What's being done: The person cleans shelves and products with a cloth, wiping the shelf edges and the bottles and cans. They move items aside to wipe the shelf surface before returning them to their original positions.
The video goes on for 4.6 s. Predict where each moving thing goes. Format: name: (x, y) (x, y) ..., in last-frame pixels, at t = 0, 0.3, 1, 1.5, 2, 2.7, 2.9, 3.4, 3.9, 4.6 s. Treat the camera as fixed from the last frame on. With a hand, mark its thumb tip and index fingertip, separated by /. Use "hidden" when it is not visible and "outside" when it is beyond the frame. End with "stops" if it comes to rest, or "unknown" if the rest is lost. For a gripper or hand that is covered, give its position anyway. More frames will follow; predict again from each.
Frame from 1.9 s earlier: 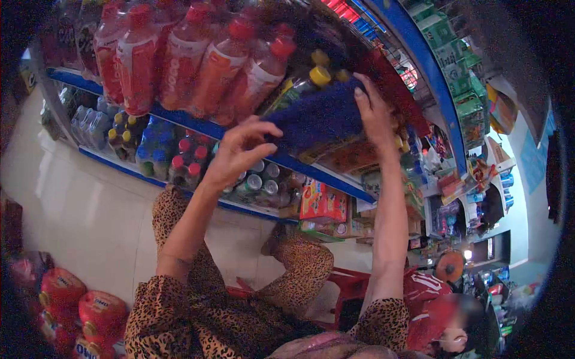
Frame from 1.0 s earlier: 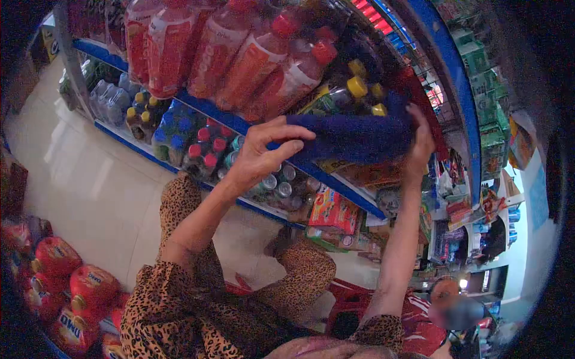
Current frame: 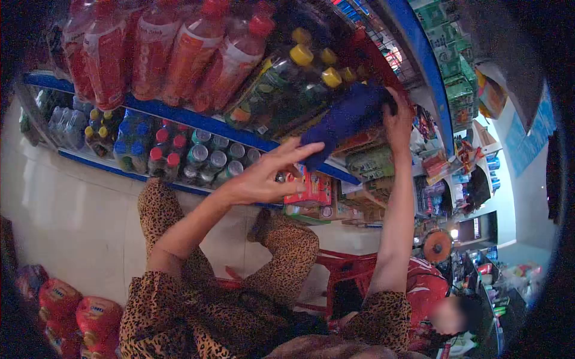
dark blue cloth: (344, 118) (355, 137) (350, 164) (353, 146) (343, 142) (333, 139) (331, 141) (313, 151) (307, 156) (296, 152)
left hand: (301, 189)/(316, 146) (309, 206)/(328, 166) (302, 193)/(315, 170) (298, 181)/(308, 147) (300, 182)/(308, 152) (289, 171)/(293, 148) (288, 168)/(292, 145) (285, 167)/(287, 144) (282, 169)/(284, 151) (269, 154)/(272, 144)
right hand: (385, 104)/(387, 89) (393, 125)/(399, 111) (391, 165)/(396, 153) (399, 147)/(406, 137) (389, 125)/(393, 112) (353, 137)/(388, 130) (350, 141)/(385, 133) (329, 162)/(356, 153) (327, 174)/(341, 163) (318, 172)/(333, 159)

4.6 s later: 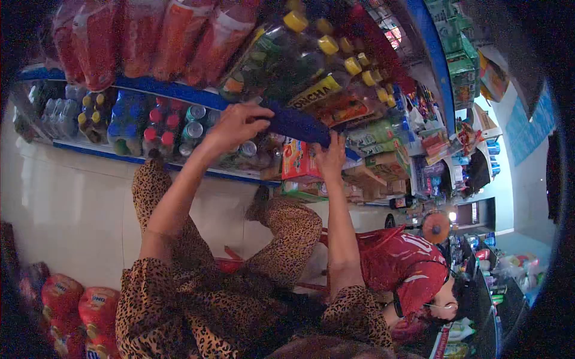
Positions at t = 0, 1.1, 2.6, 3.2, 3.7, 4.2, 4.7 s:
dark blue cloth: (295, 124) (247, 111) (216, 59) (189, 65) (188, 72) (197, 135) (224, 149)
left hand: (266, 125)/(269, 114) (204, 96)/(213, 93) (197, 75)/(160, 41) (187, 79)/(160, 52) (184, 81)/(157, 57) (189, 138)/(181, 124) (197, 137)/(201, 128)
right hand: (318, 146)/(333, 132) (289, 141)/(295, 128) (297, 104)/(294, 92) (214, 150)/(208, 128) (211, 155)/(206, 134) (195, 183)/(205, 156) (240, 166)/(244, 154)

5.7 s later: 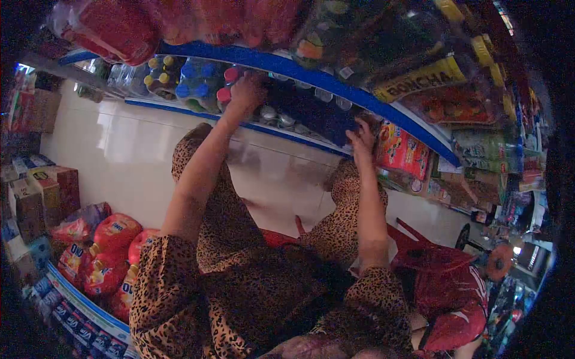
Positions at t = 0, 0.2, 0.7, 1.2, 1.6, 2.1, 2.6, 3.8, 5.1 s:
left hand: (264, 92)/(263, 78) (263, 92)/(265, 73) (279, 118)/(295, 103) (271, 102)/(287, 89) (272, 94)/(270, 85) (272, 83)/(271, 72) (268, 85)/(273, 70) (266, 77)/(266, 65) (265, 88)/(263, 84)
right hand: (348, 130)/(355, 119) (354, 130)/(361, 120) (342, 131)/(351, 114) (341, 134)/(342, 118) (348, 126)/(351, 119) (359, 122)/(359, 118) (364, 138)/(368, 121) (355, 122)/(360, 118) (353, 131)/(361, 119)

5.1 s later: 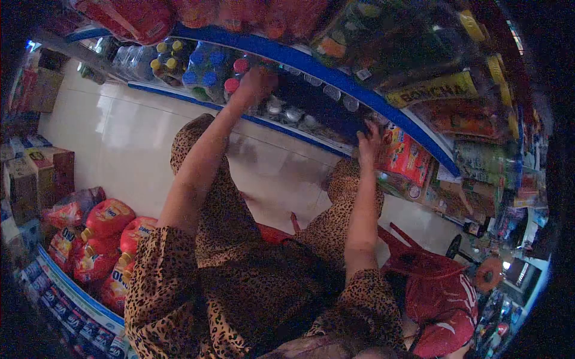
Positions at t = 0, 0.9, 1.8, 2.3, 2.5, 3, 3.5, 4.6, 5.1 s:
dark blue cloth: (319, 104) (325, 100) (276, 81) (215, 68) (213, 74) (224, 74) (227, 75) (292, 95) (293, 99)
left hand: (273, 82)/(272, 77) (280, 77)/(272, 66) (230, 70)/(225, 53) (179, 57)/(179, 51) (169, 62)/(163, 50) (223, 91)/(216, 70) (226, 89)/(221, 71) (273, 103)/(283, 87) (273, 102)/(284, 89)
right hand: (357, 132)/(366, 121) (359, 131)/(372, 119) (293, 119)/(305, 100) (250, 114)/(249, 89) (247, 116)/(245, 94) (263, 119)/(261, 99) (266, 117)/(266, 94) (316, 144)/(325, 125) (319, 156)/(326, 138)

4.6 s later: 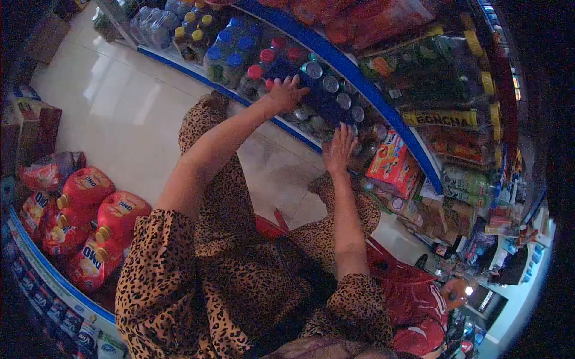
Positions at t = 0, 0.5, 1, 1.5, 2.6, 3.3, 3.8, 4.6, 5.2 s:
dark blue cloth: (314, 96) (317, 100) (335, 126) (324, 124) (319, 101) (315, 100) (312, 100) (259, 73) (261, 78)
left hand: (296, 99)/(308, 88) (298, 98)/(311, 89) (299, 90)/(304, 81) (303, 87)/(298, 75) (290, 79)/(284, 65) (287, 82)/(285, 66) (273, 77)/(270, 74) (240, 65)/(233, 55) (246, 73)/(239, 66)
right hand: (325, 145)/(337, 129) (329, 155)/(339, 140) (352, 156)/(361, 144) (359, 152)/(365, 142) (332, 150)/(343, 129) (334, 152)/(344, 130) (323, 146)/(337, 128) (271, 119)/(279, 98) (278, 132)/(282, 113)

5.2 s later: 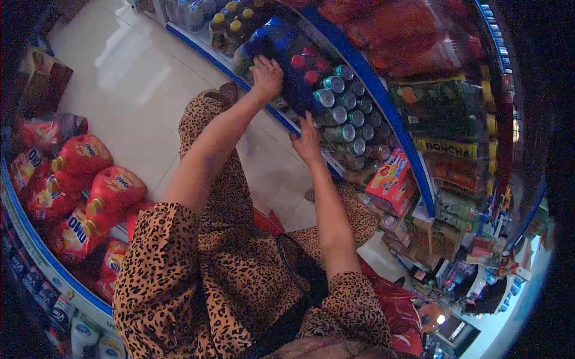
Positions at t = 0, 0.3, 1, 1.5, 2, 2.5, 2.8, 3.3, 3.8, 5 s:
dark blue cloth: (287, 79) (293, 85) (303, 97) (313, 108) (321, 122) (329, 157) (344, 171) (350, 159) (332, 144) (333, 108)
left hand: (274, 71)/(268, 63) (277, 83)/(274, 69) (289, 98)/(289, 84) (295, 102)/(301, 92) (303, 108)/(311, 104) (302, 128)/(315, 121) (305, 149)/(325, 135) (308, 135)/(315, 125) (319, 115)/(323, 108) (316, 83)/(313, 69)
right hand: (293, 135)/(301, 117) (302, 139)/(309, 122) (315, 150)/(323, 133) (325, 158)/(334, 143) (333, 166)/(341, 154) (347, 179)/(350, 172) (358, 171)/(361, 164) (382, 168)/(385, 158) (363, 179)/(367, 172) (334, 153)/(349, 133)

